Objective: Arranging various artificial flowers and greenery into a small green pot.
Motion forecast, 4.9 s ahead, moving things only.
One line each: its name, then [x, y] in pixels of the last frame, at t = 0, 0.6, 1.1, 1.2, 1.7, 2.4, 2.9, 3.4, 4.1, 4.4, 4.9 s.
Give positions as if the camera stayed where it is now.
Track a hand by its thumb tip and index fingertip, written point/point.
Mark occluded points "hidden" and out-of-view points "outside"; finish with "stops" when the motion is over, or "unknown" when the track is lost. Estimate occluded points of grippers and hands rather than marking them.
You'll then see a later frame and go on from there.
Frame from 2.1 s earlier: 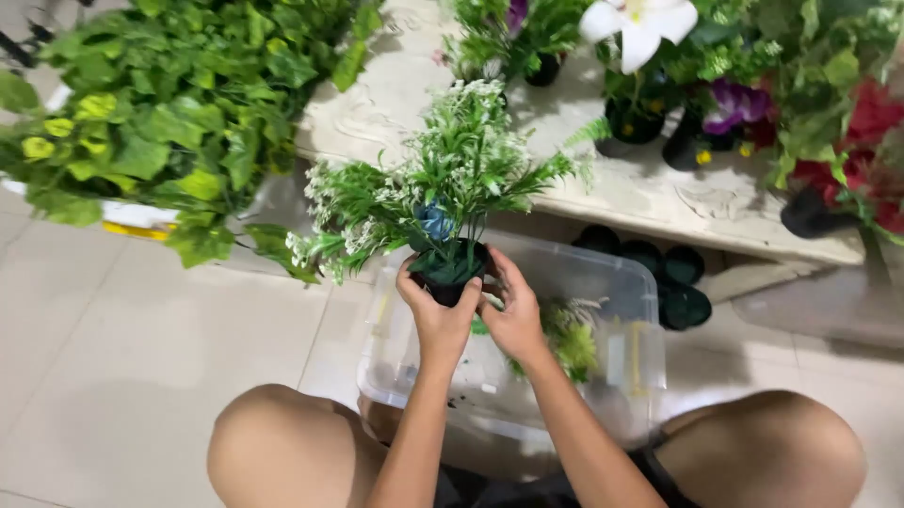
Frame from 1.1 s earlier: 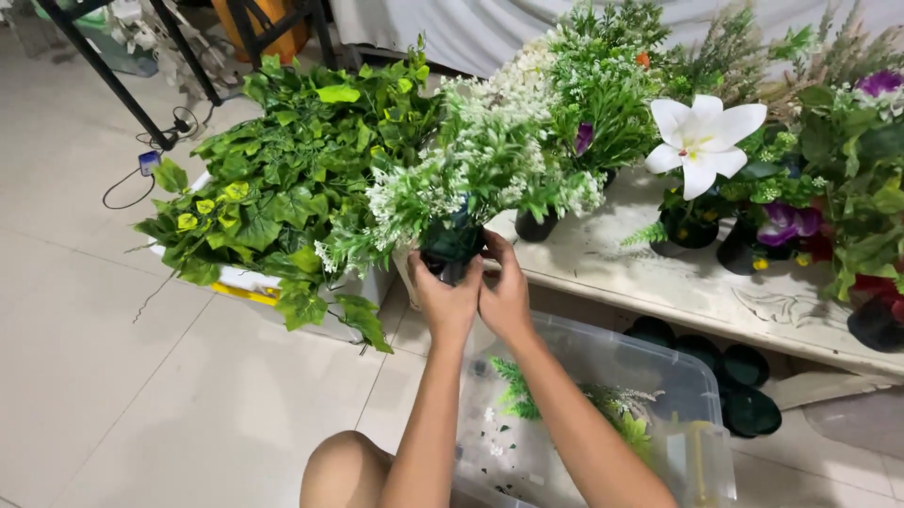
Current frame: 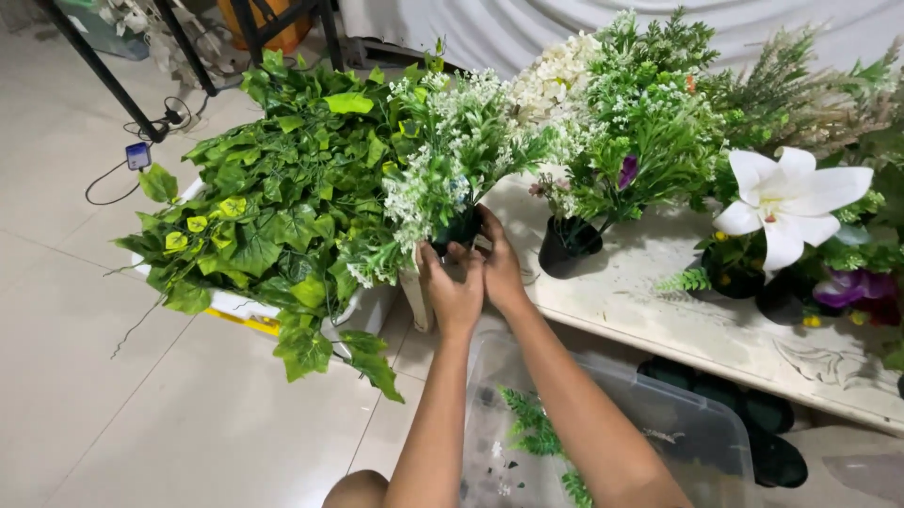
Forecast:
black pot with white and blue flower arrangement: [452, 186] [462, 191] [463, 195] [464, 196] [466, 199] [463, 196] [448, 196] [448, 196] [448, 196] [448, 196] [459, 192]
left hand: [478, 253]/[427, 243] [491, 257]/[438, 239] [488, 259]/[440, 250] [486, 257]/[440, 249] [489, 265]/[444, 253] [495, 263]/[440, 251] [530, 340]/[461, 305] [597, 428]/[522, 360] [507, 325]/[436, 291] [475, 277]/[416, 252] [479, 264]/[430, 252]
right hand: [449, 249]/[482, 208] [459, 242]/[491, 206] [461, 251]/[492, 209] [458, 255]/[489, 214] [462, 256]/[493, 211] [462, 258]/[504, 209] [494, 330]/[537, 280] [546, 401]/[605, 351] [469, 323]/[515, 270] [452, 277]/[495, 235] [458, 248]/[494, 223]

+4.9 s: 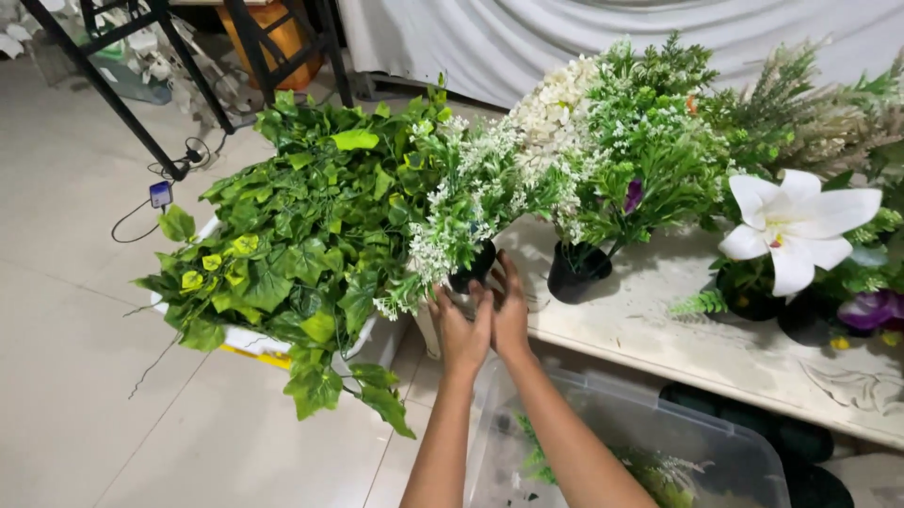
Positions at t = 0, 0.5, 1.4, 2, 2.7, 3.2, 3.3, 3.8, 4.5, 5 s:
black pot with white and blue flower arrangement: [469, 223] [472, 219] [477, 176] [501, 167] [499, 162] [496, 159] [494, 156] [479, 174] stops
left hand: [493, 296]/[444, 286] [498, 281]/[453, 281] [507, 235]/[457, 223] [517, 228]/[501, 212] [515, 220]/[499, 207] [510, 220]/[494, 210] [507, 222]/[490, 213] [505, 221]/[475, 219] [510, 242]/[469, 219] [520, 312]/[479, 282]
right hand: [471, 282]/[506, 254] [479, 267]/[504, 240] [483, 229]/[511, 202] [501, 206]/[527, 187] [497, 199]/[528, 182] [491, 204]/[528, 188] [490, 202]/[528, 186] [485, 227]/[523, 196] [493, 239]/[519, 209] [490, 306]/[514, 261]

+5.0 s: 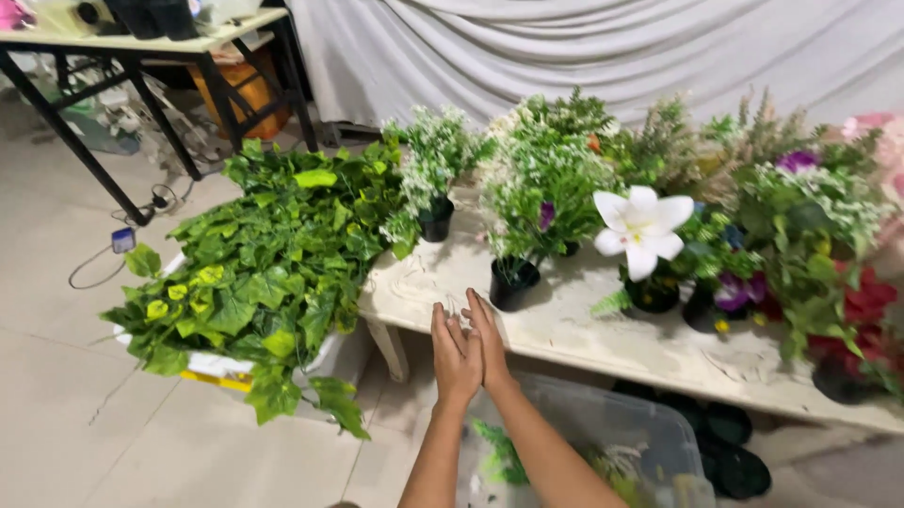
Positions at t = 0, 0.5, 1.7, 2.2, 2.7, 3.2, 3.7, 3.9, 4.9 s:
clear plastic bin: [579, 459] [579, 459] [579, 459] [579, 459] [579, 459] [579, 459] outside [544, 500] [451, 466]
lime green artificial flower: hidden outside outside outside outside outside [587, 497] stops
left hand: [476, 331]/[440, 307] [595, 463]/[551, 404] outside/[590, 477] outside/[590, 474] outside outside outside/[702, 502] outside/[710, 491] outside/[704, 466]
right hand: [451, 328]/[471, 288] [564, 431]/[572, 403] outside/[659, 494] outside/[660, 491] outside outside/[649, 505] outside outside outside/[730, 493]

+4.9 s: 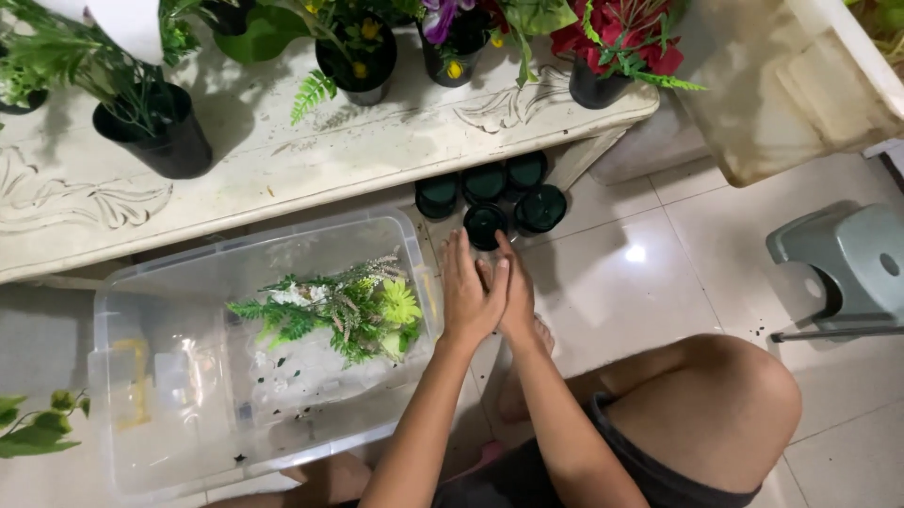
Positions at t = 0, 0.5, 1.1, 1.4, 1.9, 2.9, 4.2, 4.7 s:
small dark green pot with foam: [484, 226] [484, 226] [484, 226] [492, 220] [486, 215] [499, 236] [420, 280] [367, 308]
left hand: [508, 261]/[463, 227] [502, 224]/[451, 202] [508, 241]/[462, 203] [505, 233]/[461, 203] [498, 234]/[472, 194] [491, 284]/[496, 265] [436, 328]/[385, 297] [393, 324]/[341, 294]
right hand: [483, 265]/[500, 232] [473, 235]/[497, 201] [446, 224]/[453, 199] [439, 226]/[442, 212] [453, 231]/[453, 219] [490, 288]/[491, 277] [424, 312]/[433, 331] [374, 300]/[390, 334]

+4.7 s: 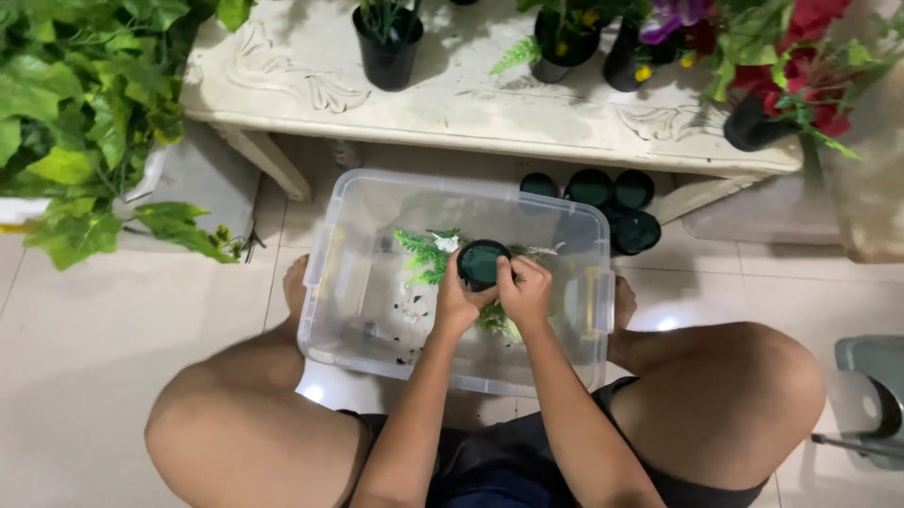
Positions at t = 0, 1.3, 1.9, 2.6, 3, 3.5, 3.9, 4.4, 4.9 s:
small dark green pot with foam: [483, 265] [441, 251] [436, 247] [433, 247] [426, 247] [419, 250] [422, 253] [428, 253] [433, 255]
green sprig with tiny white flowers: [446, 251] [446, 251] [446, 251] [446, 251] [480, 292] [478, 272] [475, 285] [497, 302] [490, 274]
gray-green sprig with pale pink tips: hidden [520, 266] [535, 257] [484, 304] stops
left hand: [513, 282]/[469, 244] [466, 262]/[419, 247] [461, 256]/[415, 247] [459, 254]/[412, 246] [454, 253]/[404, 246] [449, 250]/[400, 247] [451, 253]/[400, 249] [456, 257]/[404, 247] [459, 260]/[409, 247]
right hand: [506, 255]/[508, 289] [511, 279]/[510, 297] [552, 256]/[540, 277] [460, 303]/[461, 277] [476, 306]/[479, 300] [501, 277]/[494, 267] [483, 266]/[498, 291] [509, 252]/[499, 254] [509, 245]/[502, 240]

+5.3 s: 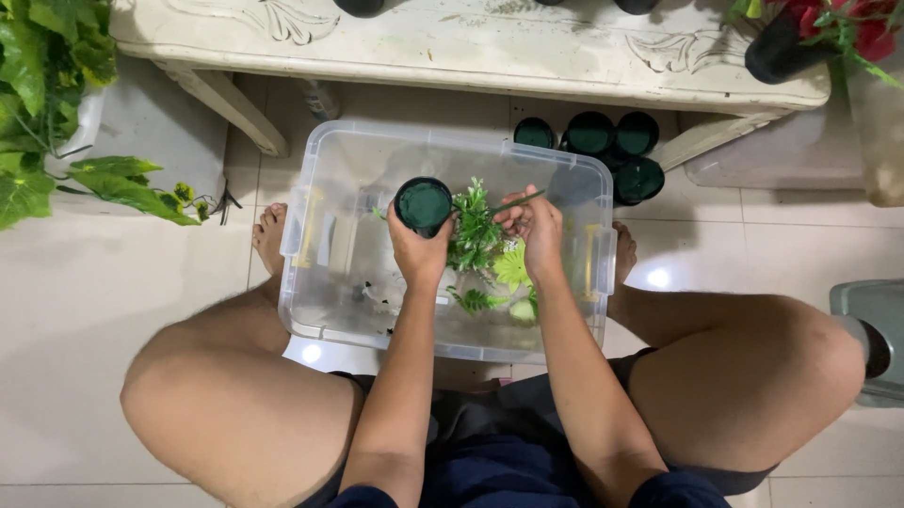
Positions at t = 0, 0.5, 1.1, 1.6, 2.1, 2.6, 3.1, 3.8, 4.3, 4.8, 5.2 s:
small dark green pot with foam: [424, 206] [416, 203] [427, 210] [440, 208] [474, 203] [478, 212] [478, 201] [473, 196] [473, 199] [466, 205] [460, 202]
green sprig with tiny white flowers: [476, 226] [472, 230] [468, 270] [525, 267] [455, 14] outside outside outside outside outside outside
left hand: [453, 212]/[395, 197] [448, 209]/[386, 197] [464, 209]/[400, 202] [477, 213]/[411, 193] [516, 238]/[460, 178] [521, 237]/[471, 179] [521, 219]/[468, 174] [509, 216]/[455, 170] [509, 220]/[453, 175] [503, 216]/[445, 176] [498, 213]/[440, 176]
right hand: [532, 186]/[505, 200] [510, 188]/[497, 197] [485, 233]/[487, 218] [500, 253]/[512, 217] [497, 204]/[493, 167] [484, 179]/[477, 158] [493, 179]/[492, 158] [483, 189]/[492, 180] [480, 178]/[498, 184] [481, 189]/[487, 189] [480, 198]/[488, 195]

